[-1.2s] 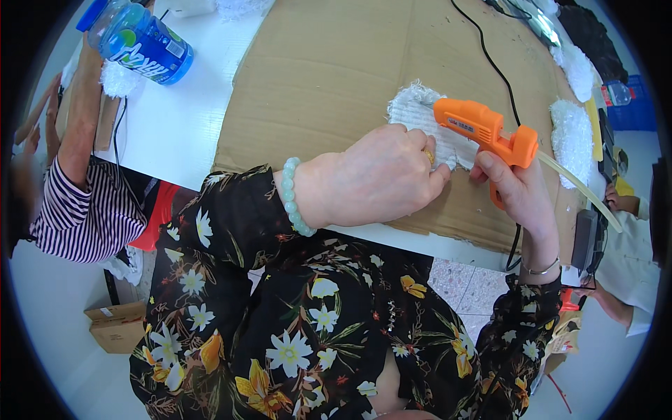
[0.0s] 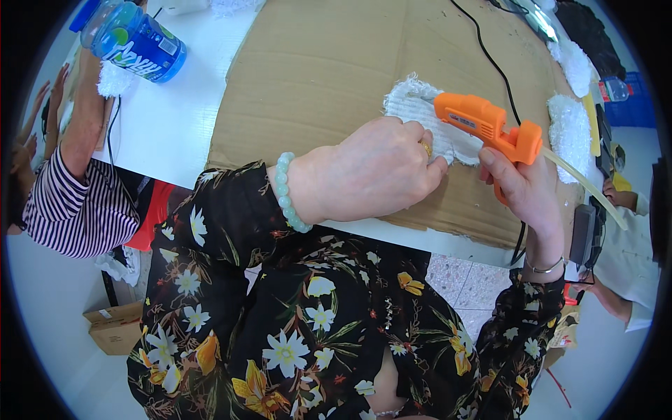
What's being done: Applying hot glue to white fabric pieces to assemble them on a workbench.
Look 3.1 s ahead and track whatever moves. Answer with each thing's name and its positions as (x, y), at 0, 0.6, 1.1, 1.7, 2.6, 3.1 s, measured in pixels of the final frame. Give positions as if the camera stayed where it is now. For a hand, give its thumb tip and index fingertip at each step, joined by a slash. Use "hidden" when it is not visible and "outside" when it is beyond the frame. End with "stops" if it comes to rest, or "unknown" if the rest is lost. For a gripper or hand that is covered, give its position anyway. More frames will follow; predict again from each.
orange hot glue gun: (488, 123) (488, 123) (493, 126) (486, 119) (507, 138) (500, 131)
right hand: (482, 148)/(484, 153) (482, 152)/(487, 146) (488, 154)/(496, 150) (483, 147)/(490, 145) (501, 165)/(507, 160) (497, 159)/(501, 148)

